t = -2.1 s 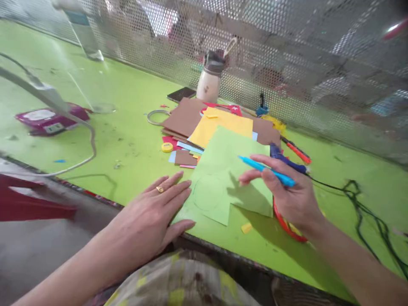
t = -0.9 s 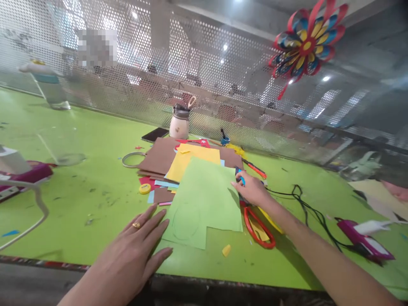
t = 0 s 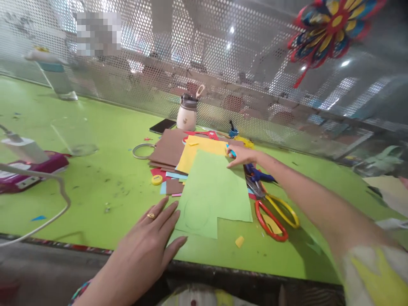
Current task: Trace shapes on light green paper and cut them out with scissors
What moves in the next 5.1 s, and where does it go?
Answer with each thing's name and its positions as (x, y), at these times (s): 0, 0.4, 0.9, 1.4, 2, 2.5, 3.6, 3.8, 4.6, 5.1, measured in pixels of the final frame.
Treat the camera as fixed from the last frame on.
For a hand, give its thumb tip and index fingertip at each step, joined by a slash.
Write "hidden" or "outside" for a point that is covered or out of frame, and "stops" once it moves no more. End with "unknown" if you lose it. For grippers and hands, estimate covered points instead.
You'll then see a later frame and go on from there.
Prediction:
blue marker pen: (231, 153) (237, 149) (274, 164) (285, 182) (208, 202) (210, 209) stops
light green paper sheet: (215, 190) (216, 191) (239, 198) (246, 215) (240, 200) stops
left hand: (184, 238)/(181, 212) (183, 237)/(180, 212) (184, 221)/(187, 200) (185, 233)/(186, 214) (185, 233)/(186, 218) (185, 228)/(187, 219) (182, 229)/(187, 222) stops
right hand: (228, 161)/(225, 157) (231, 155)/(229, 151) (264, 173)/(266, 168) (278, 187)/(279, 183) (209, 201)/(204, 203) (204, 208)/(204, 208) (203, 209)/(204, 210) stops

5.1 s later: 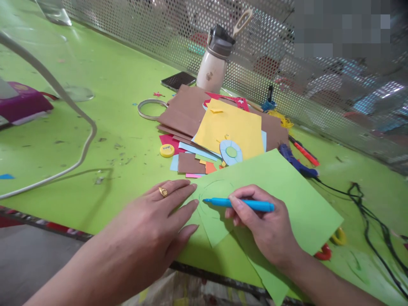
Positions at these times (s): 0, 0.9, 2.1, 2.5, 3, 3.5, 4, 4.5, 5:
blue marker pen: (239, 204) (238, 204) (239, 207) (242, 207) (243, 211) (245, 209) (246, 209) (243, 210) (244, 212)
right hand: (230, 200)/(230, 204) (228, 201)/(229, 205) (230, 202)/(231, 208) (233, 202)/(235, 209) (232, 206)/(234, 213) (235, 204)/(236, 212) (237, 204)/(239, 211) (233, 205)/(233, 210) (234, 208)/(235, 214)

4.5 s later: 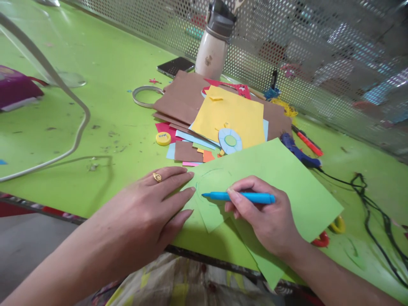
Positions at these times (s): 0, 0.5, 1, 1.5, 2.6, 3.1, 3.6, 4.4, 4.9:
blue marker pen: (239, 197) (240, 200) (245, 198) (245, 199) (250, 199) (247, 200) (250, 199) stops
right hand: (228, 193)/(229, 198) (230, 196)/(231, 201) (235, 193)/(237, 200) (234, 196)/(235, 202) (239, 193)/(240, 200) (237, 196)/(239, 203) (240, 193)/(242, 200) (239, 194)/(242, 202) (242, 192)/(245, 201)

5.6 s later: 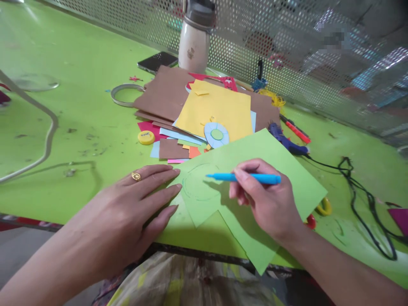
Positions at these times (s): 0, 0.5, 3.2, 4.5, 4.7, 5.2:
blue marker pen: (244, 178) (248, 166) (207, 110) (302, 177) (299, 164) (254, 141)
light green paper sheet: (273, 168) (273, 168) (219, 204) (223, 231) (223, 231) (213, 212)
left hand: (170, 208)/(184, 189) (175, 185)/(182, 166) (134, 208)/(147, 193) (171, 212)/(172, 198) (188, 184)/(181, 170) (194, 152)/(188, 147)
right hand: (236, 173)/(234, 178) (247, 160)/(235, 162) (213, 131)/(200, 129) (302, 177)/(287, 162) (294, 162)/(281, 154) (247, 155)/(246, 148)

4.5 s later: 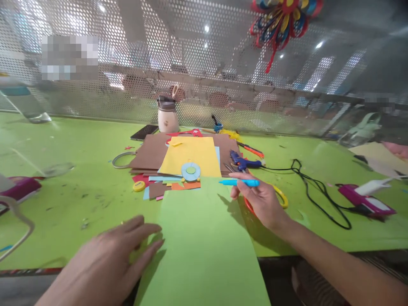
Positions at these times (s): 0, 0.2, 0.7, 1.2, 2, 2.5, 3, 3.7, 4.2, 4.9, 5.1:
blue marker pen: (239, 183) (243, 175) (221, 168) (228, 151) (213, 144) (221, 146) (214, 151) (214, 154) stops
light green paper sheet: (203, 242) (203, 242) (200, 233) (195, 214) (194, 191) (190, 190) stops
left hand: (162, 234)/(164, 227) (174, 212)/(170, 204) (176, 188)/(173, 185) (171, 169)/(172, 166) (200, 170)/(202, 168) stops
right hand: (238, 183)/(230, 176) (238, 175)/(232, 172) (218, 179)/(217, 174) (218, 160)/(216, 155) (208, 144)/(206, 141) (218, 140)/(216, 140) (210, 147)/(210, 145) (209, 150)/(209, 150) stops

